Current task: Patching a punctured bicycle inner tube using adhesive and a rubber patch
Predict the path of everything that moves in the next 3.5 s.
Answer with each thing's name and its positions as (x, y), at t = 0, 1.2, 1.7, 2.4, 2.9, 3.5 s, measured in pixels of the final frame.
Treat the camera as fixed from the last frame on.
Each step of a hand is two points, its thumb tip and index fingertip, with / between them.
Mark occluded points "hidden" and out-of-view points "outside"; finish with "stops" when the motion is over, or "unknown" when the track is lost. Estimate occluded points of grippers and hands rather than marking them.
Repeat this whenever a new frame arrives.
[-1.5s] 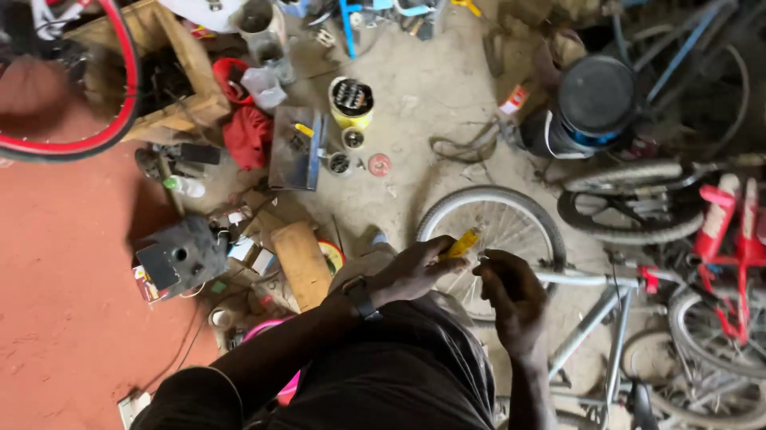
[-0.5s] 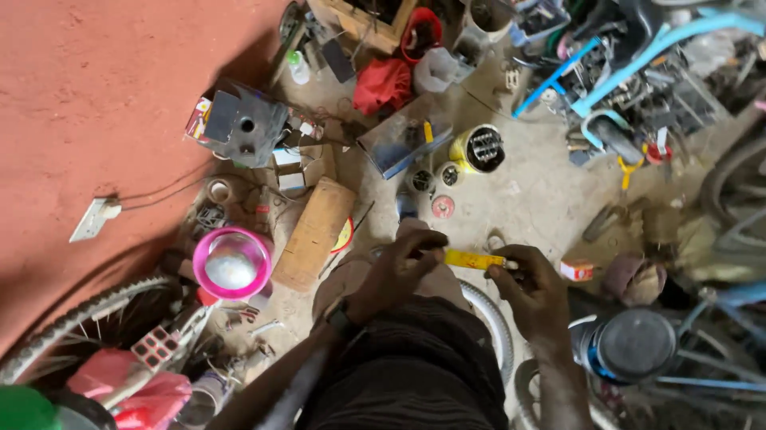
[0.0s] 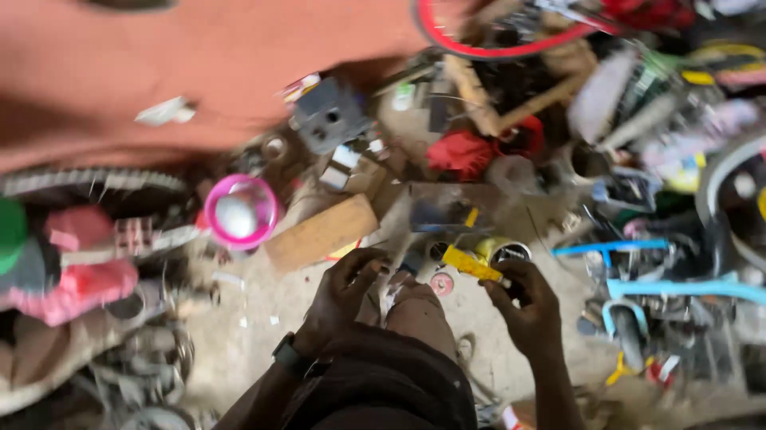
yellow glue tube: (473, 265) (280, 343) (258, 370) (265, 369) (238, 378) (205, 389)
left hand: (375, 263)/(383, 258) (288, 352)/(298, 337) (262, 383)/(275, 374) (257, 390)/(269, 390) (5, 418)/(29, 411) (211, 410)/(217, 405)
right hand: (484, 284)/(494, 270) (266, 357)/(268, 327) (245, 375)/(248, 347) (263, 364)/(264, 337) (165, 327)/(155, 312) (206, 387)/(200, 370)

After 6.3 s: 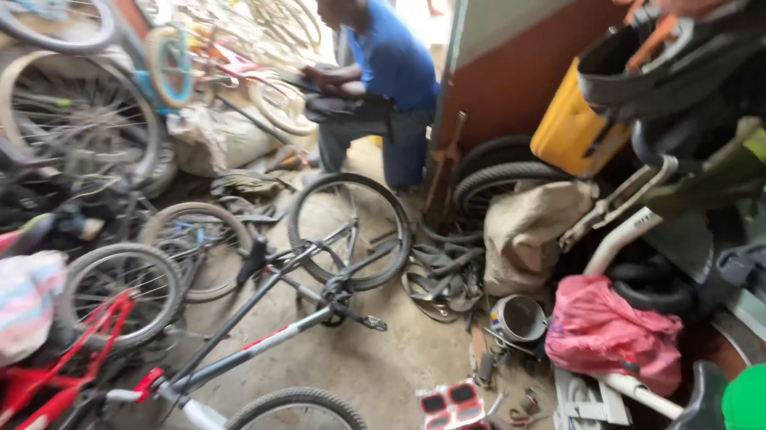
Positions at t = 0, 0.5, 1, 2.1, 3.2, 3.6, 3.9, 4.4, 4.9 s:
sheet of red-edged black rubber patches: hidden hidden outside (384, 418) (380, 425) (381, 427) outside outside outside

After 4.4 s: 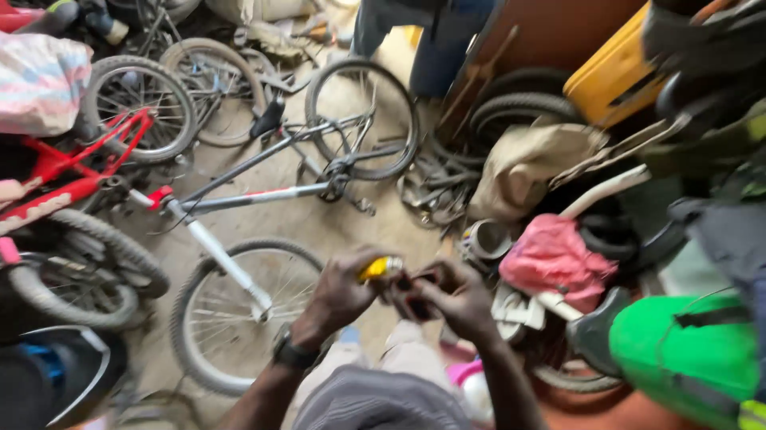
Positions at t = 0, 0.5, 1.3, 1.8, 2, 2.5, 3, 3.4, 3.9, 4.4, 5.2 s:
yellow glue tube: (378, 268) (381, 314) (411, 303) (473, 266) (504, 248) (509, 220) (462, 163) (415, 115) (397, 90) (413, 52) (419, 28)
sheet of red-edged black rubber patches: (414, 294) (407, 345) (443, 310) (499, 269) (524, 258) (524, 244) (485, 183) (434, 130) (422, 94) (435, 57) (445, 40)
left hand: (392, 277)/(404, 256) (405, 331)/(394, 332) (423, 315)/(418, 313) (477, 277)/(476, 264) (509, 259)/(513, 254) (516, 230)/(514, 228) (469, 170)/(466, 171) (421, 120)/(421, 123) (406, 94)/(402, 98) (418, 56)/(414, 60) (432, 34)/(430, 35)
right hand: (412, 285)/(416, 276) (407, 322)/(407, 318) (429, 313)/(433, 306) (481, 273)/(484, 270) (508, 257)/(509, 252) (518, 236)/(515, 232) (482, 175)/(480, 171) (431, 124)/(436, 121) (412, 95)/(420, 92) (426, 57)/(431, 56) (440, 29)/(440, 29)

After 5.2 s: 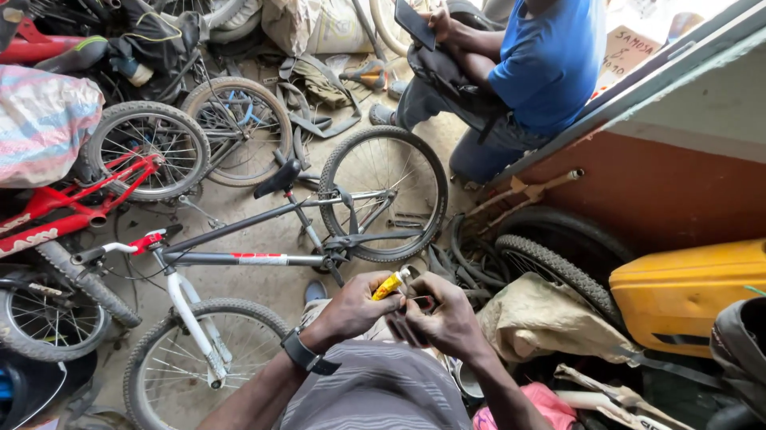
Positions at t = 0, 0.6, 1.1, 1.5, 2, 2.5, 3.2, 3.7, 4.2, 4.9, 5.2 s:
yellow glue tube: (389, 284) (390, 266) (389, 246) (391, 250) (380, 245) (374, 246) (360, 238) (372, 241) (418, 348) outside outside
sheet of red-edged black rubber patches: (412, 320) (418, 301) (420, 286) (419, 290) (406, 284) (402, 287) (391, 273) (402, 269) (432, 428) outside outside
single red-edged black rubber patch: hidden hidden hidden hidden hidden hidden (432, 258) (437, 300) outside hidden hidden
left hand: (403, 300)/(398, 302) (408, 279)/(405, 281) (408, 258)/(404, 250) (409, 264)/(406, 258) (400, 254)/(400, 253) (395, 253)/(396, 252) (381, 245)/(381, 244) (392, 254)/(389, 255) (420, 361)/(409, 362) outside outside
right hand: (410, 303)/(411, 302) (415, 292)/(415, 284) (428, 266)/(432, 269) (422, 266)/(426, 270) (416, 256)/(418, 260) (417, 258)/(418, 264) (432, 264)/(422, 257) (418, 294)/(424, 289) outside outside outside

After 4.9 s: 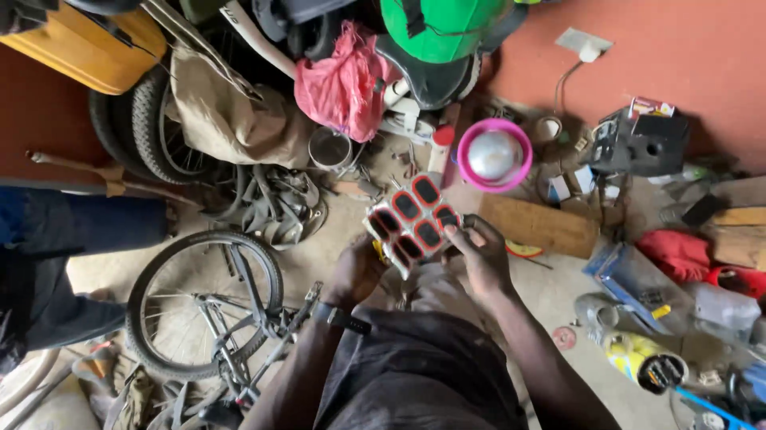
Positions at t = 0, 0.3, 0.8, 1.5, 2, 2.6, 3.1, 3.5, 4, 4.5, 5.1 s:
yellow glue tube: (378, 247) (387, 207) (385, 154) (416, 94) (443, 89) (430, 78) stops
sheet of red-edged black rubber patches: (410, 222) (425, 211) (421, 153) (444, 95) (421, 97) (424, 87) stops
single red-edged black rubber patch: hidden hidden hidden hidden (470, 119) (470, 127) (389, 150) (327, 213) (255, 287) (220, 331) (200, 292)
left hand: (378, 224)/(386, 229) (400, 210)/(398, 214) (403, 150)/(399, 156) (440, 83)/(435, 93) (441, 90)/(433, 85) (432, 118)/(430, 115) (352, 210)/(356, 202) (328, 276)/(331, 271) (279, 369)/(279, 357) (240, 350)/(233, 336) (199, 302)/(210, 296)
right hand: (449, 225)/(452, 239) (442, 231)/(448, 234) (442, 165)/(451, 171) (486, 100)/(486, 103) (473, 103)/(477, 107) (472, 118)/(476, 127) (389, 151)/(389, 150) (298, 251)/(307, 243) (262, 287)/(266, 288) (224, 326)/(223, 331) (184, 281)/(203, 291)

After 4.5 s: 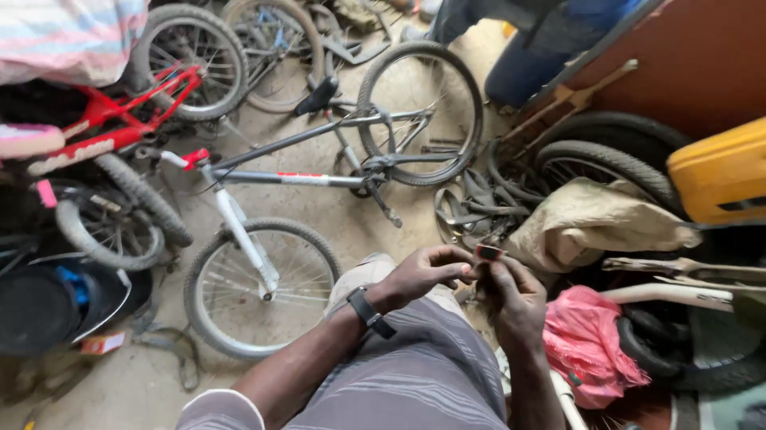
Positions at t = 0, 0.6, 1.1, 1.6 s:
single red-edged black rubber patch: (488, 253) (540, 265) (476, 234) (417, 182)
left hand: (466, 267)/(474, 257) (531, 260)/(526, 262) (464, 231)/(462, 236) (407, 182)/(404, 189)
right hand: (493, 262)/(486, 254) (563, 265)/(542, 270) (493, 224)/(484, 225) (425, 181)/(426, 185)

